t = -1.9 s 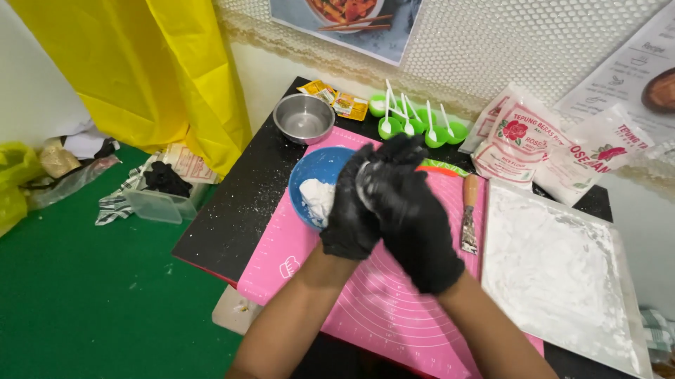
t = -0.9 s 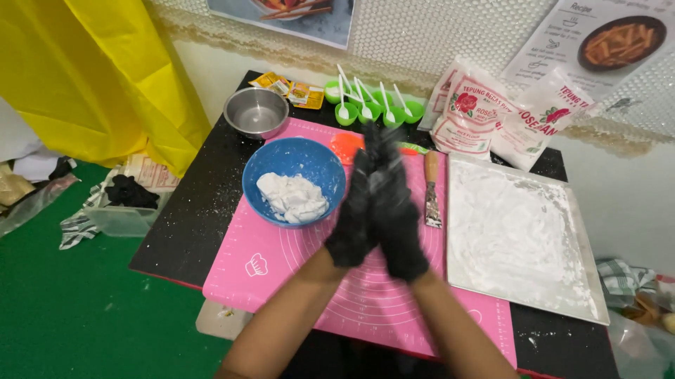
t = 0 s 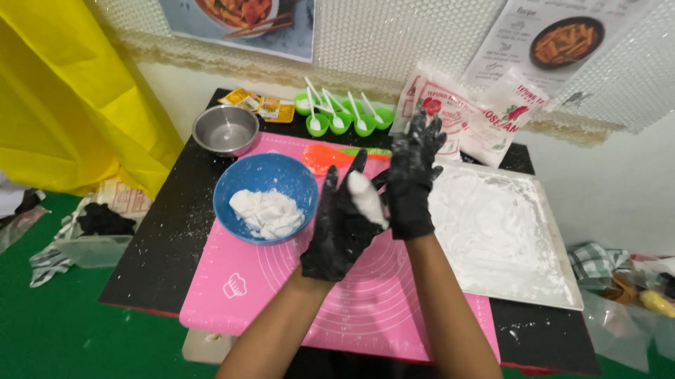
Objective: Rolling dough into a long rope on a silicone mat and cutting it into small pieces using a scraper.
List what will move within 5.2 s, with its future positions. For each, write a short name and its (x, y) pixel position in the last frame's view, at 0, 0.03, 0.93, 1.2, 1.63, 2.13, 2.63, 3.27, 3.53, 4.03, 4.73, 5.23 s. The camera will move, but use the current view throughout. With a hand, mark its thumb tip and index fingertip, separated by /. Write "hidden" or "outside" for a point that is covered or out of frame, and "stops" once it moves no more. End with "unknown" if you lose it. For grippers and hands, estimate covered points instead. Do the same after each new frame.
white dough piece: (366, 198) (362, 201) hidden hidden hidden (418, 203) (363, 215) (372, 214) hidden hidden hidden hidden
left hand: (335, 164)/(377, 161) (331, 162)/(373, 159) (337, 167)/(346, 189) (340, 158)/(375, 167) (360, 188)/(406, 199) (350, 177)/(400, 186) (350, 167)/(377, 175) (366, 173)/(379, 191) (333, 163)/(367, 150) (353, 178)/(372, 168) (329, 229)/(340, 205) (328, 237)/(328, 209)
right hand: (390, 167)/(420, 118) (396, 160)/(423, 117) (357, 199)/(349, 170) (366, 203)/(359, 188) (379, 198)/(377, 202) (415, 162)/(396, 181) (396, 177)/(374, 163) (385, 176)/(390, 158) (344, 220)/(368, 182) (337, 205)/(343, 190) (329, 267)/(343, 221) (334, 203)/(345, 169)

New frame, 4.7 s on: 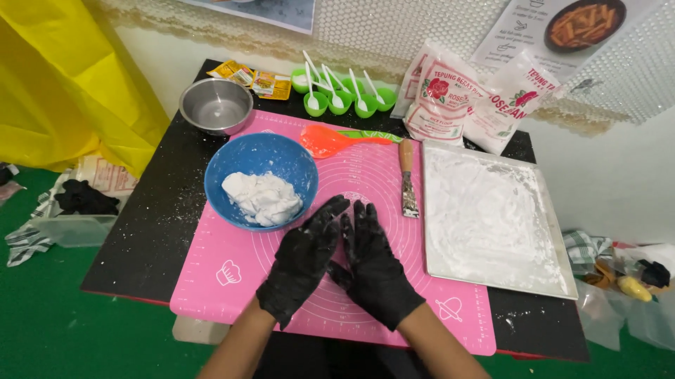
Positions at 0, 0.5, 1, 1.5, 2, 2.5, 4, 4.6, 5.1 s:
white dough piece: hidden hidden hidden (357, 255) hidden hidden hidden (379, 225) (350, 255)
left hand: (332, 223)/(344, 198) (331, 231)/(332, 202) (331, 237)/(337, 229) (322, 230)/(326, 192) (338, 240)/(332, 215) (343, 228)/(339, 195) (404, 195)/(379, 156) (410, 249)/(389, 190) (398, 318)/(391, 246)
right hand: (329, 260)/(345, 214) (335, 193)/(347, 158) (318, 188)/(334, 152) (304, 325)/(322, 257) (336, 196)/(346, 149) (339, 205)/(344, 172) (412, 248)/(411, 219) (409, 242)/(413, 207) (408, 235)/(418, 202)

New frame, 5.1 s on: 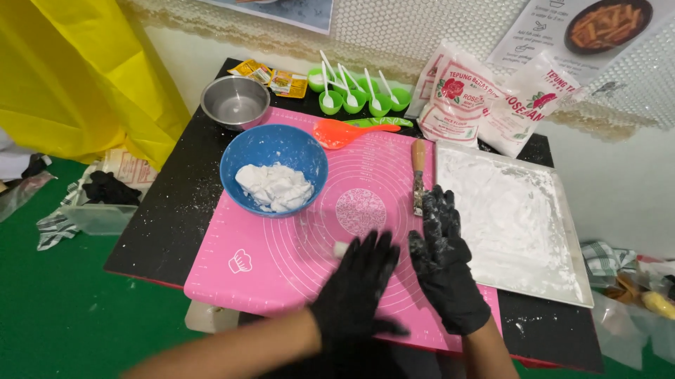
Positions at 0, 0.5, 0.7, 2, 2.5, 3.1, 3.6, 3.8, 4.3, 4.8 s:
white dough piece: (356, 252) hidden hidden (388, 212) (364, 258) (370, 241) (374, 229) (376, 224) stops
blue bowl of dough: (273, 171) (273, 171) (273, 171) (273, 171) (273, 171) (273, 171) (273, 171) (273, 171) (273, 171) (247, 151)
wooden-handled scraper: (419, 177) (419, 177) (419, 177) (419, 177) (419, 177) (419, 177) (419, 177) (419, 177) (425, 166) (407, 164)
left hand: (402, 317)/(398, 245) (392, 229)/(395, 190) (407, 217)/(396, 175) (420, 227)/(398, 180) (388, 330)/(374, 264) (394, 245)/(390, 191) (389, 280)/(378, 212) (389, 250)/(375, 187) (397, 232)/(368, 179) (346, 196)/(321, 152)
right hand: (415, 234)/(426, 201) (357, 248)/(376, 204) (404, 213)/(411, 179) (430, 227)/(436, 191) (377, 282)/(392, 237) (364, 218)/(376, 184) (360, 253)/(370, 208) (380, 202)/(392, 174) (416, 193)/(419, 171) (393, 189)/(395, 165)

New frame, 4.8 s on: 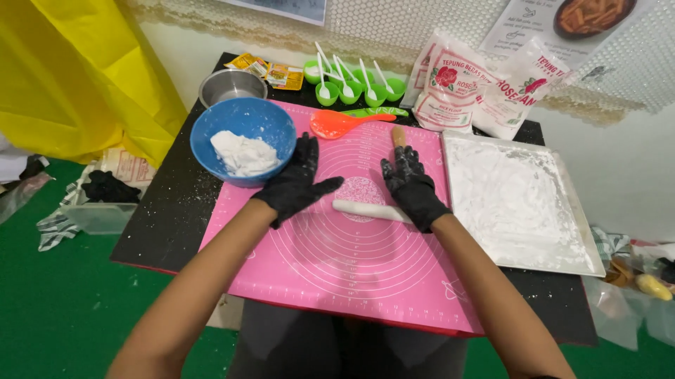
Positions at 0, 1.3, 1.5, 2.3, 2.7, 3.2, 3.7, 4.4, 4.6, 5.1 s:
white dough piece: (374, 212) (372, 214) hidden hidden hidden (371, 246) (371, 231) (372, 212) (373, 240) (369, 247)
wooden-handled scraper: (401, 151) (377, 137) stops
left hand: (342, 183)/(316, 142) (384, 234)/(373, 185) (389, 263)/(380, 207) (384, 291)/(380, 217) (389, 250)/(373, 191) (369, 326)/(366, 251) (374, 287)/(374, 204) (377, 262)/(374, 193) (359, 299)/(368, 251) (345, 256)/(349, 227)
right hand: (389, 178)/(389, 155) (372, 144)/(380, 126) (354, 219)/(370, 192) (366, 252)/(373, 203) (361, 232)/(376, 183) (354, 311)/(373, 246) (361, 244)/(372, 194) (364, 239)/(374, 191) (362, 312)/(374, 237) (393, 262)/(392, 232)

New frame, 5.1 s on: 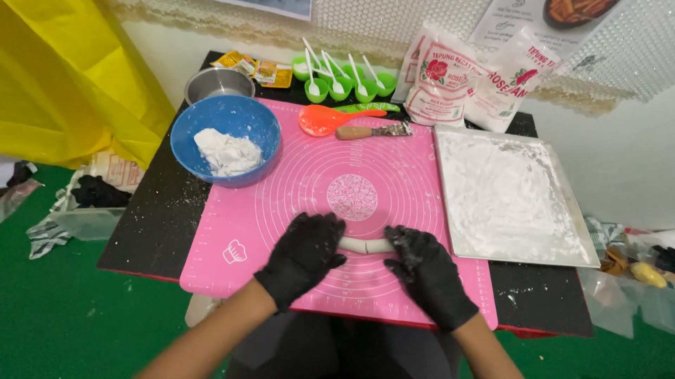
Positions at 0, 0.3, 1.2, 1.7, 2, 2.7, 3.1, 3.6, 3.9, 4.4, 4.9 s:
white dough piece: (365, 245) (368, 247) (374, 212) (358, 226) (368, 251) (363, 259) hidden hidden hidden hidden (359, 210)
short white dough rope: hidden hidden (258, 214) (239, 224) stops
left hand: (342, 255)/(344, 225) (365, 246)/(349, 234) (275, 219)/(270, 201) (345, 228)/(342, 190) (335, 204)/(323, 161) (334, 198)/(315, 153) (344, 193)/(325, 153) (361, 262)/(355, 205) (361, 295)/(358, 224) (364, 292)/(364, 219) (370, 239)/(360, 182)
right hand: (390, 260)/(388, 229) (373, 254)/(375, 236) (360, 214)/(361, 201) (355, 198)/(359, 167) (310, 294)/(330, 234) (310, 317)/(321, 250) (329, 174)/(339, 139) (345, 246)/(355, 196) (343, 268)/(359, 218) (345, 276)/(357, 215) (349, 227)/(360, 174)

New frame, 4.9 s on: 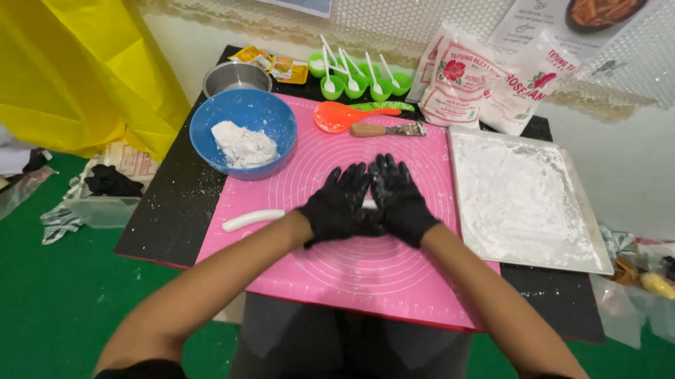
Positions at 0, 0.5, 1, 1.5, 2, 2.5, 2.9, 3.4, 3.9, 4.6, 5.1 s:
white dough piece: (369, 205) (372, 212) (375, 221) (378, 230) (378, 198) (369, 235) (372, 204) (377, 240) (381, 236) (387, 229) hidden
left hand: (379, 235)/(371, 178) (354, 337)/(369, 250) (373, 208)/(368, 155) (357, 219)/(356, 157) (379, 219)/(364, 151) (357, 273)/(353, 192) (383, 225)/(367, 168) (365, 317)/(365, 239) (384, 204)/(368, 154) (372, 267)/(360, 207) (395, 209)/(374, 147)
right hand: (358, 222)/(371, 170) (359, 321)/(371, 245) (363, 195)/(374, 150) (330, 284)/(347, 225) (342, 197)/(352, 156) (356, 317)/(387, 239) (366, 219)/(384, 171) (375, 308)/(390, 242) (365, 205)/(383, 157) (347, 289)/(365, 233) (355, 172)/(370, 136)

